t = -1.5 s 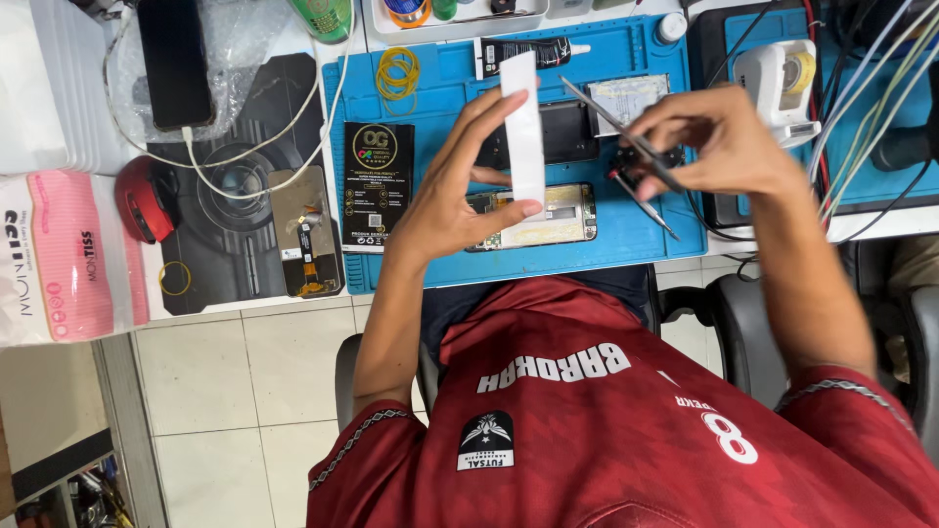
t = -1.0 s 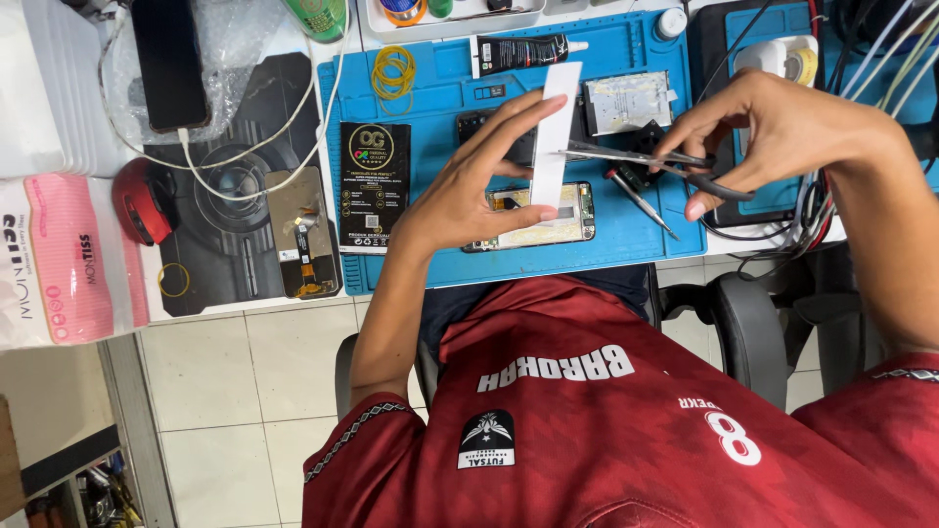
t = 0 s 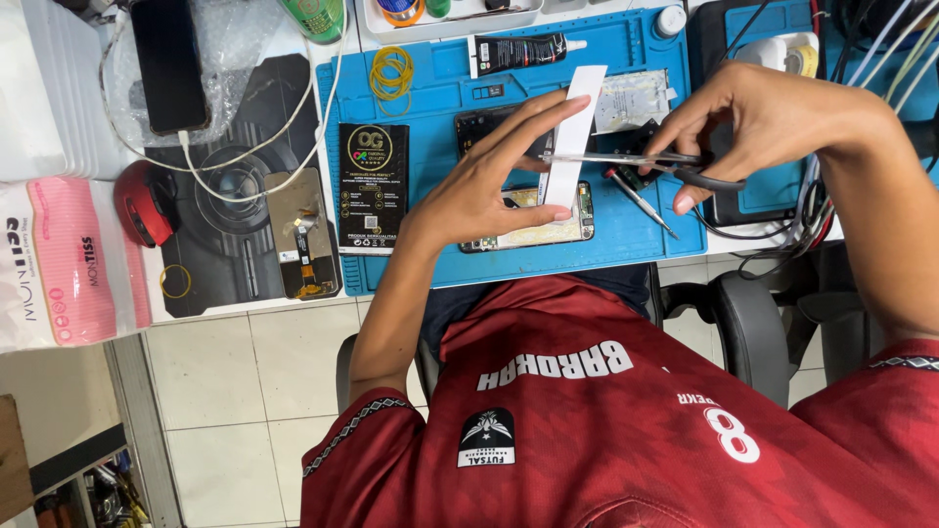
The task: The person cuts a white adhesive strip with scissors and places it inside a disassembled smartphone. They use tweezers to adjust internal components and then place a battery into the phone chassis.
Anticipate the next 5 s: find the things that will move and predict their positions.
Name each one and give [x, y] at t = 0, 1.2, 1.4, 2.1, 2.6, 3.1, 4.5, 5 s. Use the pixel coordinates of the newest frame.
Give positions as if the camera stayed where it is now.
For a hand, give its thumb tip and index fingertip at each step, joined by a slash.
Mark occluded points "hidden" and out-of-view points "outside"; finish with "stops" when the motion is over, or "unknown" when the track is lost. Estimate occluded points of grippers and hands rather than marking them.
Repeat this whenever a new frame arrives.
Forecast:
black-handled scissors: [648, 161] [650, 169] [651, 171] [650, 172] [653, 175] [646, 178] [617, 98] [559, 170]
white adhesive tape roll: [559, 176] [560, 179] [563, 180] [562, 180] [561, 181] [559, 182] [367, 177] [367, 177]
white adhesive strip: [580, 109] [577, 111] [578, 111] [578, 111] [575, 111] [570, 102] [538, 132] [532, 225]
left hand: [567, 220]/[580, 103] [568, 222]/[575, 93] [569, 223]/[577, 96] [570, 222]/[578, 92] [567, 219]/[573, 92] [561, 220]/[567, 85] [548, 206]/[521, 132] [507, 217]/[510, 202]
right hand: [682, 210]/[651, 163] [683, 218]/[655, 174] [685, 219]/[657, 175] [685, 219]/[658, 177] [686, 223]/[653, 177] [687, 221]/[650, 179] [573, 150]/[590, 122] [569, 219]/[567, 187]

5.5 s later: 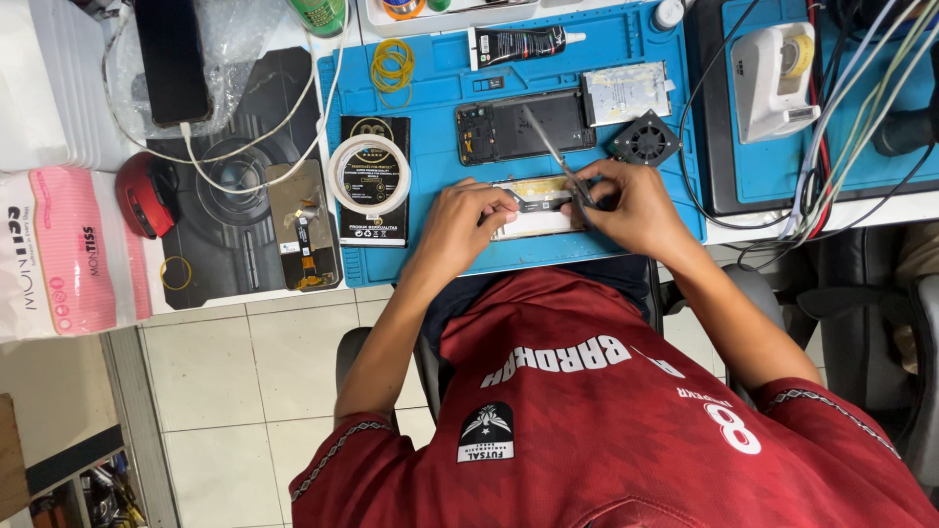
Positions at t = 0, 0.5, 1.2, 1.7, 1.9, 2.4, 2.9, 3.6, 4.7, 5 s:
black-handled scissors: [565, 167] [561, 187] [557, 191] [551, 194] [547, 197] [560, 174] [555, 179] [558, 172] [553, 147] [619, 81]
white adhesive tape roll: [368, 175] [368, 175] [368, 175] [368, 175] [368, 175] [368, 175] [368, 175] [368, 175] [411, 132] [524, 129]
left hand: [515, 215]/[512, 209] [519, 217]/[517, 212] [520, 215]/[516, 214] [518, 217]/[515, 214] [518, 217]/[515, 212] [528, 232]/[507, 202] [503, 236]/[494, 186] [498, 221]/[498, 168] [439, 173]/[419, 128] [534, 178]/[515, 131]
right hand: [573, 211]/[576, 183] [580, 222]/[577, 184] [579, 223]/[573, 184] [575, 227]/[571, 189] [576, 224]/[571, 191] [563, 217]/[587, 184] [570, 225]/[585, 186] [573, 211]/[585, 176] [551, 194]/[562, 150] [571, 140]/[593, 91]

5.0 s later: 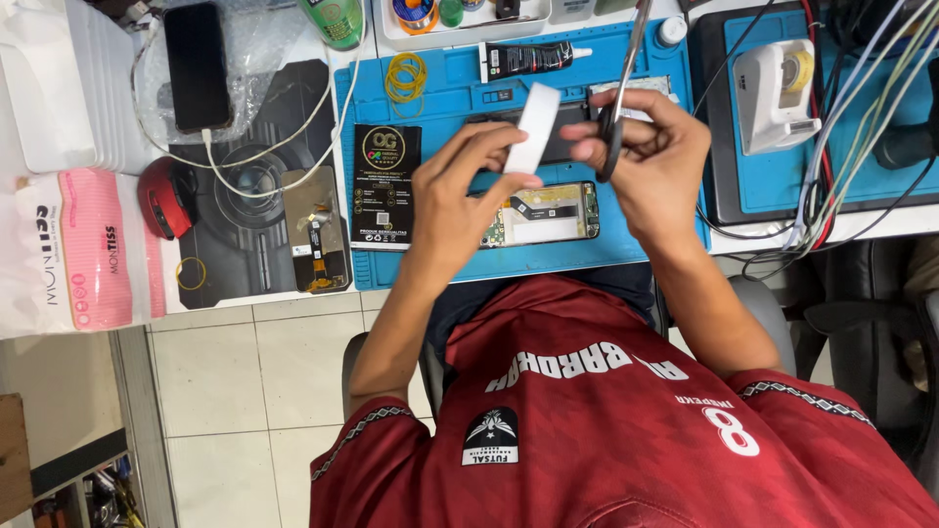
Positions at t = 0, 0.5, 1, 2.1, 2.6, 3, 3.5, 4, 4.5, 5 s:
black-handled scissors: [622, 88] [634, 79] [658, 61] [673, 184] [699, 172] [698, 166] [693, 169] [684, 171] [621, 150] [640, 243]
white adhesive tape roll: [531, 132] [564, 142] [597, 140] [588, 167] [590, 168] [593, 175] [595, 177] [590, 181] [529, 291] [450, 292]
white adhesive strip: hidden hidden hidden [587, 108] [591, 106] [602, 114] [606, 115] [601, 120] [502, 161] [512, 296]
left hand: [540, 180]/[522, 134] [563, 154]/[549, 146] [594, 193]/[572, 115] [583, 209]/[582, 99] [579, 197]/[592, 88] [582, 200]/[601, 88] [583, 201]/[603, 89] [583, 207]/[602, 94] [542, 271]/[486, 153] [517, 313]/[507, 284]
right hand: [576, 144]/[597, 98] [587, 121]/[601, 103] [622, 86]/[624, 86] [693, 244]/[670, 187] [744, 227]/[710, 170] [753, 216]/[719, 167] [739, 215]/[712, 165] [743, 194]/[695, 168] [623, 214]/[613, 181] [598, 285]/[607, 259]

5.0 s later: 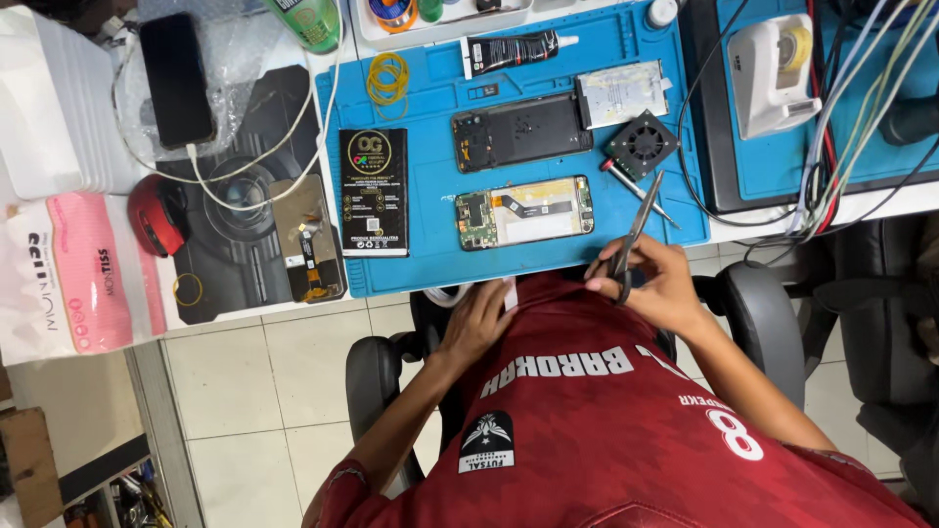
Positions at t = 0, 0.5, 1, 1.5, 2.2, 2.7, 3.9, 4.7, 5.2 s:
black-handled scissors: [634, 238] [610, 232] [612, 224] [526, 133] [565, 156] hidden hidden hidden hidden
white adhesive tape roll: [446, 292] [461, 286] [485, 275] [535, 254] hidden hidden hidden hidden hidden
white adhesive strip: [509, 293] [455, 291] [441, 296] hidden hidden hidden [504, 154] [540, 184] [538, 192]
left hand: [516, 309]/[503, 281] [474, 275]/[454, 261] [449, 286]/[438, 268] [492, 300]/[549, 281] unknown
right hand: [593, 282]/[601, 255] [581, 282]/[589, 258] [581, 274]/[588, 245] [546, 176]/[549, 133] [563, 173]/[572, 126] [581, 113]/[579, 75] outside [571, 174]/[568, 172] [566, 181]/[564, 174]

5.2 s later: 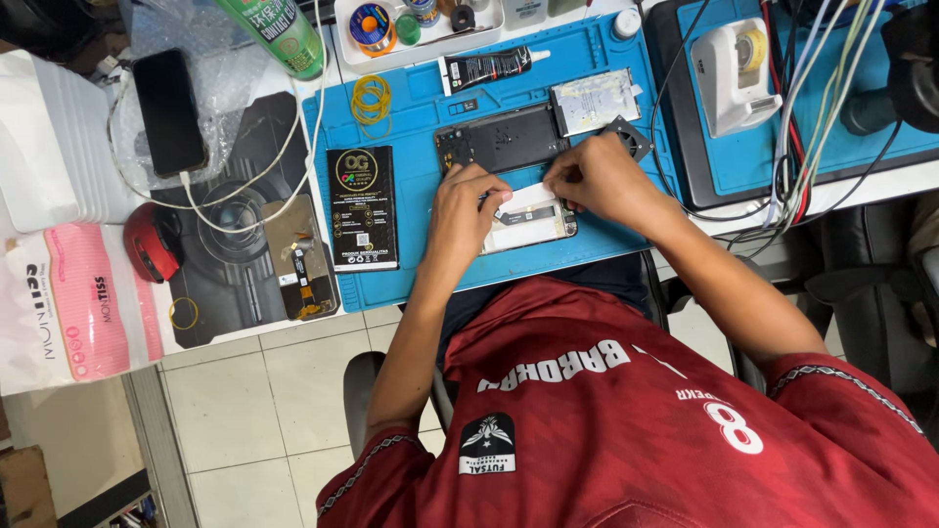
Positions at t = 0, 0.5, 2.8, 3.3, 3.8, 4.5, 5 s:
black-handled scissors: hidden hidden hidden [635, 184] [602, 212] stops
white adhesive strip: [525, 198] [527, 199] [462, 144] [484, 135] [520, 144] stops
left hand: [506, 195]/[505, 188] [512, 195]/[499, 179] [472, 163]/[459, 131] [488, 168]/[490, 118] [511, 180]/[530, 135] stops
right hand: [552, 186]/[549, 180] [555, 192]/[559, 172] [450, 22]/outside [623, 198]/[615, 158] [621, 253]/[605, 218] stops

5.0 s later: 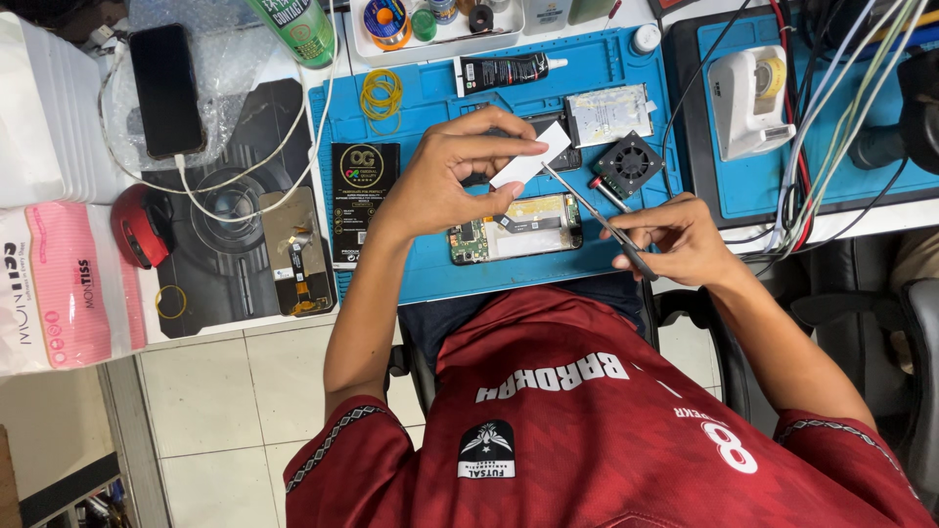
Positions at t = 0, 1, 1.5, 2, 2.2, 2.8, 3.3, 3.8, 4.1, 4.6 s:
black-handled scissors: [603, 224] [598, 231] [596, 234] [591, 231] [591, 231] [590, 230] [611, 208] [575, 226] [569, 214] [575, 211]
white adhesive strip: [531, 158] [526, 153] [530, 154] [533, 155] [532, 155] [531, 155] [527, 126] [532, 138] [536, 138] [544, 139]
left hand: [518, 191]/[545, 148] [515, 189]/[543, 144] [517, 190]/[545, 144] [520, 190]/[548, 145] [519, 190]/[549, 145] [518, 189]/[547, 145] [515, 142]/[497, 77] [530, 145]/[526, 138] [534, 143]/[540, 142] [540, 150]/[547, 147]
right hand: [620, 260]/[607, 225] [611, 274]/[601, 246] [611, 275]/[597, 241] [606, 273]/[594, 241] [606, 273]/[595, 240] [607, 270]/[594, 238] [615, 260]/[605, 235] [570, 266]/[578, 232] [564, 256]/[578, 225] [566, 248]/[583, 218]

